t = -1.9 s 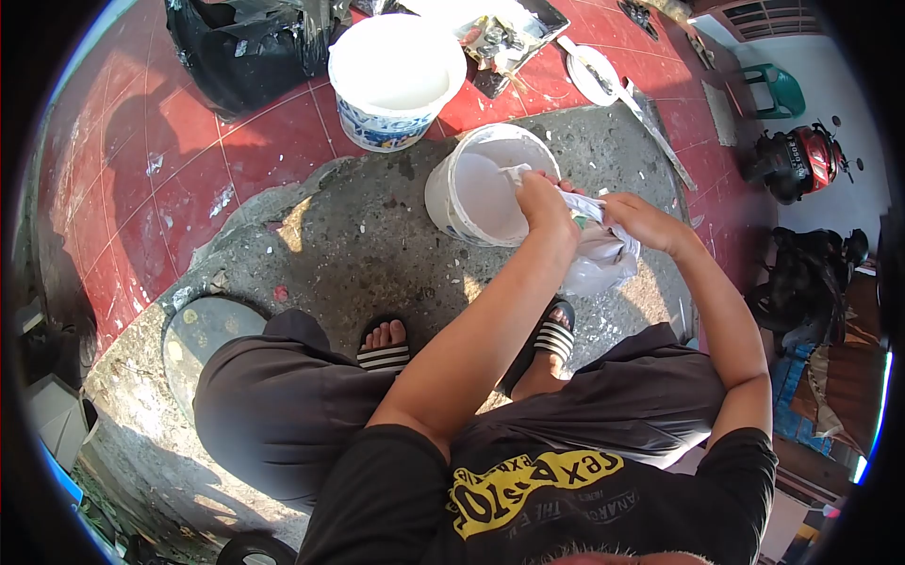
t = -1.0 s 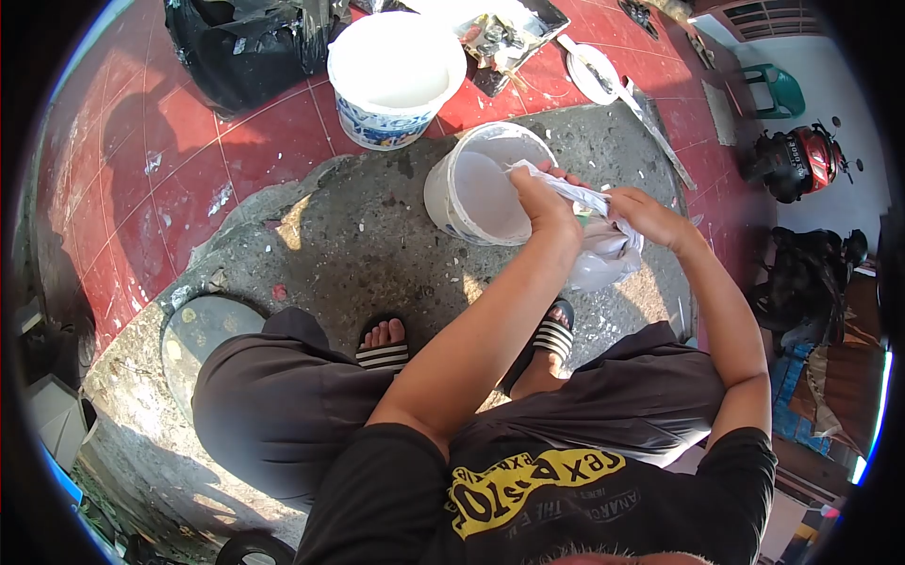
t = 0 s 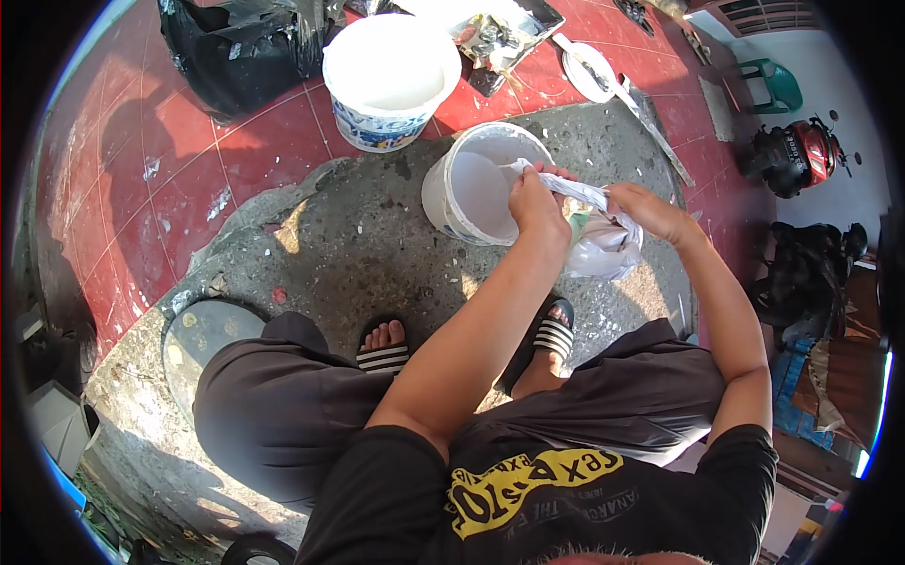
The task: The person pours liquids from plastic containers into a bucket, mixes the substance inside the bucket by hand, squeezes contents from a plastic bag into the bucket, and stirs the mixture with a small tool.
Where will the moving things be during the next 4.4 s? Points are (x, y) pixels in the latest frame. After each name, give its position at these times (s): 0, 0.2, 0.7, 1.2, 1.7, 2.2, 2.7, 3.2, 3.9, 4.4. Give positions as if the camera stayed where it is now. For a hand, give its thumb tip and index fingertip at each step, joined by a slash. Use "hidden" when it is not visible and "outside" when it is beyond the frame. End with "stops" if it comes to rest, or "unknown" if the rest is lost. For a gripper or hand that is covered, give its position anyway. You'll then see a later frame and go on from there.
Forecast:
white plastic bag: (601, 233) (602, 233) (601, 234) (603, 234) (600, 240) (597, 241) (601, 242) (639, 228) (611, 127) (565, 129)
left hand: (527, 165)/(540, 164) (524, 167)/(539, 162) (523, 165)/(536, 164) (529, 163)/(544, 166) (548, 166)/(555, 170) (544, 170)/(562, 175) (548, 173)/(568, 182) (618, 154)/(608, 164) outside (549, 25)/(546, 39)
right hand: (610, 197)/(608, 213) (610, 197)/(608, 213) (607, 196)/(610, 214) (606, 196)/(611, 214) (587, 190)/(582, 203) (580, 187)/(581, 205) (583, 191)/(585, 207) (639, 199)/(619, 197) (631, 115)/(621, 111) (581, 132)/(581, 122)

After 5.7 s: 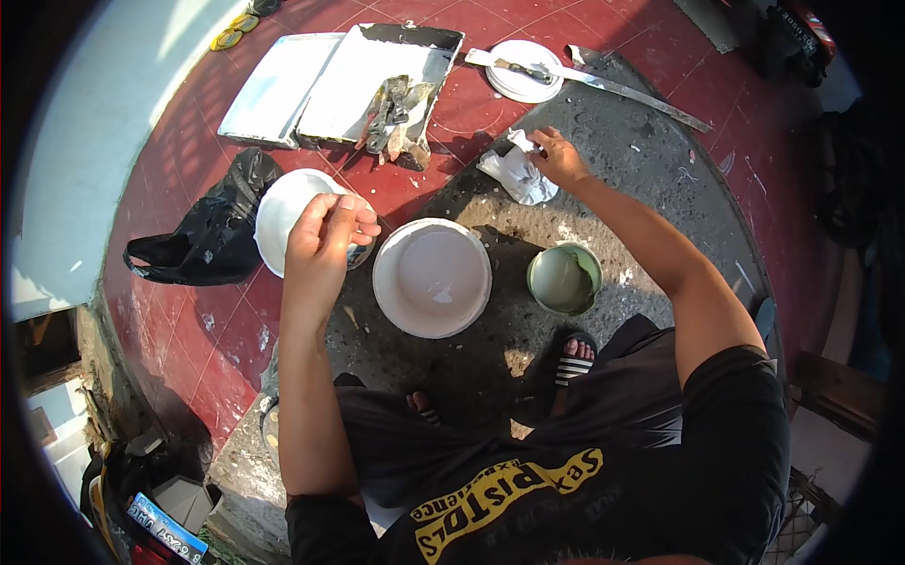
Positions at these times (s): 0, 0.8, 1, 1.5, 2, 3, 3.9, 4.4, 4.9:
white mixing bucket of pinkish paint: (431, 277) (431, 277) (431, 277) (431, 277) (431, 277) (431, 277) (445, 276) (466, 283) (467, 282)
thin stirring stick: (452, 150) (452, 150) (452, 150) (452, 150) (452, 150) (421, 160) (435, 225) (456, 258) (447, 289)
left hand: (349, 198)/(363, 208) (362, 207)/(369, 216) (358, 209)/(372, 223) (369, 212)/(373, 222) (356, 218)/(361, 229) (361, 274)/(358, 286) (385, 274)/(387, 279) (415, 281)/(410, 281) (414, 279)/(408, 278)
right hand: (530, 157)/(527, 138) (514, 172)/(523, 168) (513, 171)/(528, 172) (515, 170)/(527, 173) (510, 185)/(534, 183) (417, 169)/(418, 180) (457, 256)/(453, 245) (476, 268)/(476, 266) (470, 286)/(467, 283)

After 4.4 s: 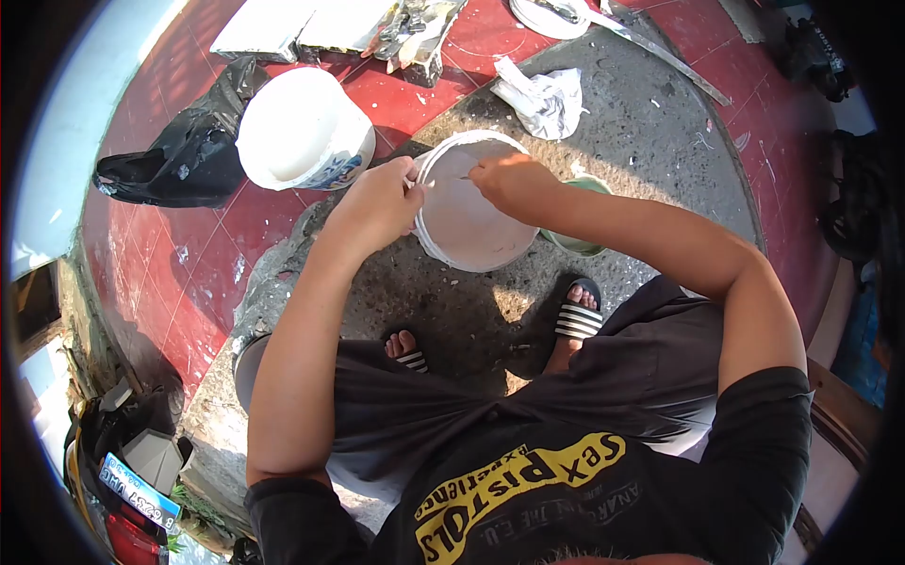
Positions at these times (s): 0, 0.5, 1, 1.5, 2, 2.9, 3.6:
thin stirring stick: (464, 178) (449, 211) (459, 198) (463, 181) (453, 189) (460, 214) (457, 181)
left hand: (421, 189)/(413, 190) (420, 187)/(411, 187) (411, 186)/(404, 183) (421, 187)/(415, 183) (427, 190)/(420, 182) (428, 188)/(419, 183) (443, 187)/(431, 182)
right hand: (489, 187)/(488, 185) (479, 207)/(476, 204) (493, 206)/(490, 202) (493, 196)/(492, 188) (491, 201)/(481, 193) (487, 215)/(480, 210) (493, 198)/(487, 192)

